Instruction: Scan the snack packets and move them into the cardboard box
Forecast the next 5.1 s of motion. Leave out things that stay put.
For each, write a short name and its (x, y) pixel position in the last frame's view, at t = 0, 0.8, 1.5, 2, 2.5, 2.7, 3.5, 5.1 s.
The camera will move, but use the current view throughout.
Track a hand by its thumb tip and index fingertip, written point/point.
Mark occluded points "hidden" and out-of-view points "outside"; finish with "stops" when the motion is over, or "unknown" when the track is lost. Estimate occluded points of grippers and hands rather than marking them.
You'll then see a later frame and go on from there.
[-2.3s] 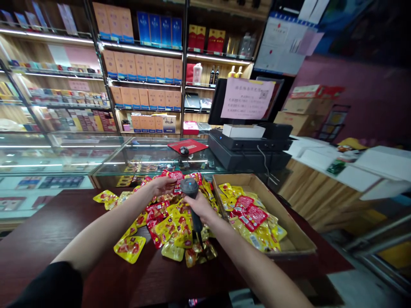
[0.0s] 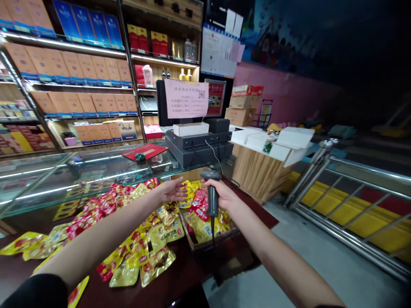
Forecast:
handheld barcode scanner: (212, 188) (165, 210) (145, 215) (128, 217) (122, 227) (122, 224) (140, 209) (154, 208)
gold foil snack packet: hidden hidden (127, 213) (122, 213) (119, 213) (118, 212) (128, 208) hidden
left hand: (183, 178)/(185, 185) (148, 210)/(152, 218) (133, 216)/(132, 213) unknown
right hand: (205, 184)/(203, 182) (157, 209)/(159, 209) (134, 216)/(135, 213) (112, 217)/(116, 216) (109, 226)/(112, 233) (108, 225)/(112, 232) (130, 209)/(131, 206) (145, 207)/(148, 206)

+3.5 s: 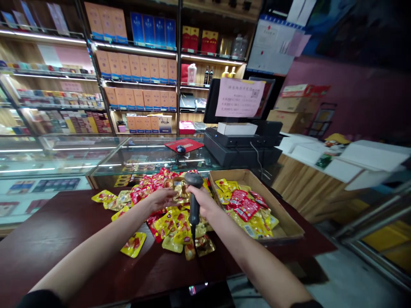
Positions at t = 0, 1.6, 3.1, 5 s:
handheld barcode scanner: (194, 193) (203, 196) (190, 194) (206, 191)
yellow snack packet: hidden (190, 199) hidden (192, 188)
right hand: (186, 190)/(186, 189) (195, 193)/(197, 192) (183, 193)/(181, 190) (198, 183)/(201, 186)

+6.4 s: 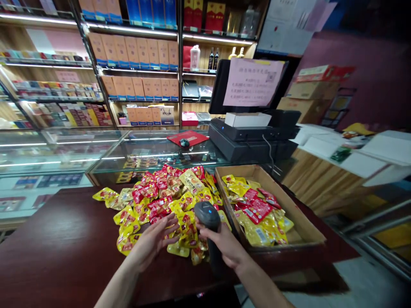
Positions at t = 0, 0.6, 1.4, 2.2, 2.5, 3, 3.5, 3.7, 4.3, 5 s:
handheld barcode scanner: (210, 228) (204, 215) (194, 194) (189, 196) (188, 196) (233, 190) (296, 193) (283, 190) (207, 183) (201, 187)
yellow snack packet: (186, 222) (187, 210) (182, 168) (179, 166) (180, 165) (212, 178) (250, 186) (244, 185) (276, 202) (276, 202)
pale gold snack packet: (191, 181) (191, 181) (191, 181) (191, 181) (191, 181) (191, 181) (191, 181) (191, 181) (191, 181) (182, 186)
left hand: (167, 218)/(176, 215) (190, 218)/(189, 208) (184, 170)/(179, 169) (182, 166)/(177, 166) (183, 166)/(179, 166) (215, 177)/(214, 176) (260, 176)/(259, 175) (244, 175)/(243, 173) (179, 178)/(181, 176) (187, 185)/(188, 183)
right hand: (199, 229)/(199, 221) (196, 214)/(194, 210) (185, 193)/(186, 197) (178, 197)/(180, 198) (179, 196)/(181, 200) (225, 182)/(225, 179) (288, 185)/(287, 183) (275, 182)/(273, 180) (201, 177)/(202, 176) (194, 182)/(194, 181)

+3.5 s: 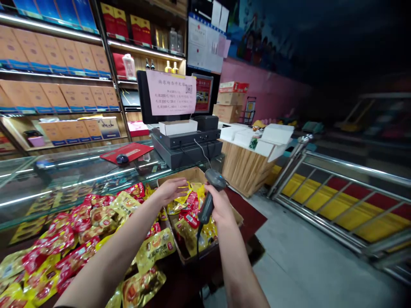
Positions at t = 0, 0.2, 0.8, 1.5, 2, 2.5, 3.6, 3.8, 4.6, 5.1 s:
handheld barcode scanner: (211, 190) (201, 191) (136, 204) (129, 212) (122, 217) (122, 229) (110, 245) (111, 245) (183, 188) (155, 211)
yellow snack packet: (187, 190) (182, 191) (210, 199) stops
pale gold snack packet: (125, 205) (125, 205) (125, 205) (112, 216) (111, 230) (104, 212) (102, 205) (103, 205) (170, 190) (174, 201)
left hand: (187, 181)/(188, 179) (172, 185)/(174, 181) (99, 210)/(105, 206) (113, 215)/(115, 211) (103, 243)/(108, 233) (97, 209)/(95, 209) (100, 200)/(99, 197) (100, 198)/(99, 196) (161, 175)/(166, 179) (128, 197)/(134, 197)
right hand: (204, 185)/(205, 183) (193, 186)/(194, 183) (126, 200)/(130, 197) (120, 209)/(120, 207) (110, 220)/(110, 215) (110, 229)/(111, 223) (95, 250)/(97, 257) (95, 250)/(98, 257) (176, 182)/(176, 180) (145, 206)/(146, 201)

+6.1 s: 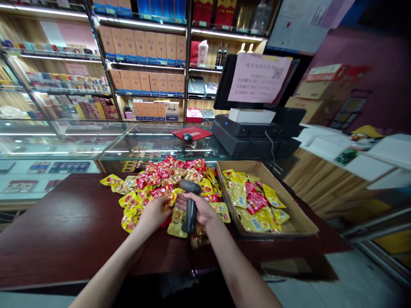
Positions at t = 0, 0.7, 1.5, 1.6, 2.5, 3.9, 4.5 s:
handheld barcode scanner: (191, 201) (196, 188) (186, 199) (186, 199) (188, 205) (219, 192) (201, 196)
yellow snack packet: (173, 198) (178, 181) (181, 164) (182, 165) (183, 171) (258, 189) (258, 189)
yellow snack packet: hidden hidden hidden hidden hidden (191, 197) (181, 196)
left hand: (173, 210)/(173, 201) (179, 182)/(177, 181) (184, 167)/(179, 166) (184, 167)/(179, 167) (185, 172)/(179, 172) (198, 177)/(197, 180) (185, 205)/(184, 192)
right hand: (184, 195)/(183, 194) (188, 186)/(186, 181) (175, 199)/(177, 199) (175, 198)/(178, 201) (178, 204)/(179, 208) (210, 188)/(214, 189) (194, 190)/(195, 190)

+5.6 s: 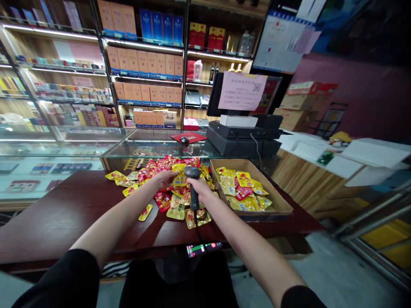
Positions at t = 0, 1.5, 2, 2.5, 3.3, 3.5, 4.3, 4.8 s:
handheld barcode scanner: (193, 183) (194, 187) (237, 171) (215, 175) (183, 181) (178, 187) (183, 181) (196, 181)
yellow snack packet: (179, 175) (183, 174) (223, 168) (241, 173) hidden hidden hidden hidden
red snack packet: hidden hidden hidden hidden (163, 184) (161, 184) (167, 177) (182, 174)
left hand: (182, 172)/(179, 173) (185, 172)/(182, 174) (216, 155)/(219, 164) (232, 152)/(234, 163) (160, 169)/(160, 172) (155, 183)/(158, 178) (169, 179)/(166, 182) (181, 176)/(177, 174)
right hand: (187, 183)/(187, 181) (186, 186)/(186, 186) (230, 166)/(232, 166) unknown

